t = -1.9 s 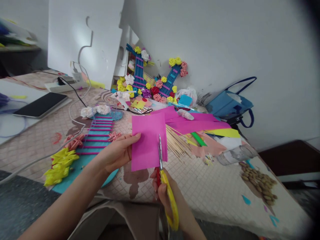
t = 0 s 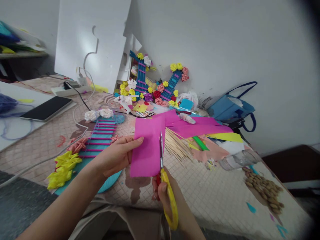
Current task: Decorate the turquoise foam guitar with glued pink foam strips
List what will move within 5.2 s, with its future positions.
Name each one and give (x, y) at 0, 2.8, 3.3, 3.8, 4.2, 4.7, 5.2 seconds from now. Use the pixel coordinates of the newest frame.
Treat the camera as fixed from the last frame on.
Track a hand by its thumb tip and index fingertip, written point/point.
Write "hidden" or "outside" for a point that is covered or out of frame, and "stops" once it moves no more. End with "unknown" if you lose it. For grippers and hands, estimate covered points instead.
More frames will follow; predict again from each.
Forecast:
yellow and red handled scissors: (163, 172) hidden hidden (156, 180) (158, 179) (163, 185) (168, 191)
small pink foam piece: (147, 147) (144, 164) (144, 160) (141, 159) (143, 159) (141, 158) (145, 155)
left hand: (147, 141)/(149, 140) (152, 148)/(151, 145) (149, 146)/(148, 145) (142, 143)/(144, 143) (142, 144)/(146, 143) (139, 145)/(145, 144) (142, 142)/(149, 142)

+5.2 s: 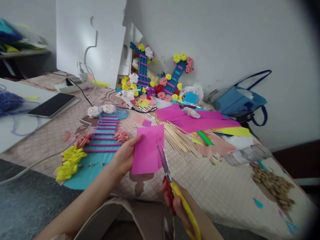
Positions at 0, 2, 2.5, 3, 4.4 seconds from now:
yellow and red handled scissors: (171, 185) (164, 170) (167, 175) hidden (165, 171)
small pink foam piece: (148, 150) (144, 143) (148, 156) (146, 155) (149, 150)
left hand: (144, 137)/(151, 136) (144, 131)/(147, 130) (152, 144)/(153, 130) (152, 149)/(153, 125) (152, 149)/(153, 125)
right hand: (179, 197)/(163, 194) (162, 178)/(155, 177) (162, 183)/(156, 185) unknown

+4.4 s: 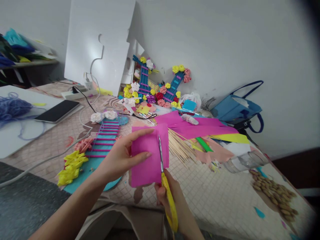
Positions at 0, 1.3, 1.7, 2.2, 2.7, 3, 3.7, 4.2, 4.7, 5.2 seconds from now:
yellow and red handled scissors: (163, 176) (164, 175) (163, 178) (163, 181) (162, 173) (162, 168) (161, 165) (159, 162) (161, 154) (168, 146)
small pink foam piece: (149, 155) (147, 153) (145, 151) (143, 152) (144, 153) (144, 153) (144, 152) (144, 152) (144, 150) (148, 151)
left hand: (152, 154)/(153, 131) (151, 153)/(153, 129) (150, 151)/(152, 125) (149, 151)/(151, 125) (150, 153)/(152, 127) (150, 153)/(152, 127) (150, 152)/(153, 128) (150, 149)/(153, 130) (148, 149)/(150, 132) (149, 156)/(152, 142)
right hand: (159, 186)/(154, 183) (156, 185)/(154, 183) (158, 187)/(154, 187) (160, 192)/(153, 191) unknown

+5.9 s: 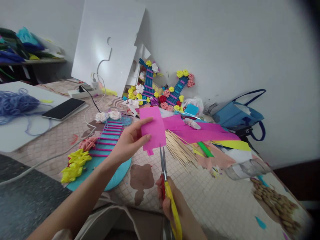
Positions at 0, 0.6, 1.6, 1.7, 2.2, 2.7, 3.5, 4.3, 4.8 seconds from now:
yellow and red handled scissors: (166, 183) (163, 182) (161, 177) (161, 177) (161, 177) (162, 174) (162, 172) stops
small pink foam piece: (153, 128) (152, 128) (154, 129) (154, 129) (153, 129) (155, 134) (156, 135) (155, 139) (155, 142)
left hand: (153, 136)/(154, 119) (151, 138)/(152, 118) (151, 142)/(154, 120) (151, 142)/(154, 121) (152, 141)/(154, 120) (153, 147)/(157, 123) (153, 148)/(157, 124) (152, 146)/(155, 124) (153, 149)/(157, 126)
right hand: (166, 192)/(157, 186) (162, 193)/(153, 187) (160, 188)/(152, 183) (160, 188)/(153, 184) (158, 182)/(154, 187) (160, 185)/(151, 181) (158, 183)/(151, 181) (158, 183)/(151, 180) (156, 180)/(153, 180)

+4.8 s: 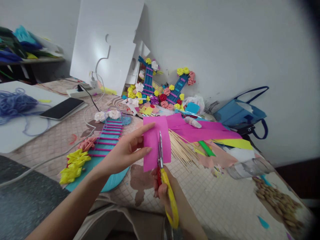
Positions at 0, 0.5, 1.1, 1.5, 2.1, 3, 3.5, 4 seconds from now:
yellow and red handled scissors: (162, 171) (162, 171) (162, 170) (162, 170) (162, 172) (163, 166) (163, 165) (162, 162)
small pink foam piece: (155, 142) (155, 143) (155, 144) (155, 145) (152, 146) (152, 152) stops
right hand: (156, 181)/(153, 181) (155, 181)/(153, 182) (157, 180)/(150, 178) (157, 181)/(151, 180) (158, 182)/(152, 181) (156, 172)/(153, 175) (154, 172)/(152, 176) (157, 165)/(152, 170)

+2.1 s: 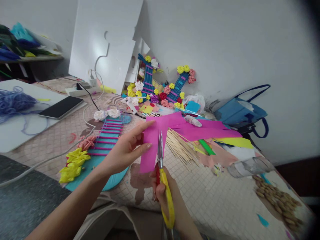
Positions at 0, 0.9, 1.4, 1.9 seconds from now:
yellow and red handled scissors: (162, 171) (163, 165) (163, 164) (163, 161)
small pink foam piece: (151, 145) (152, 151) stops
left hand: (152, 146)/(156, 123) (155, 151)/(158, 128) stops
right hand: (158, 181)/(152, 180) (156, 171)/(153, 174) (154, 171)/(152, 175) (157, 164)/(152, 169)

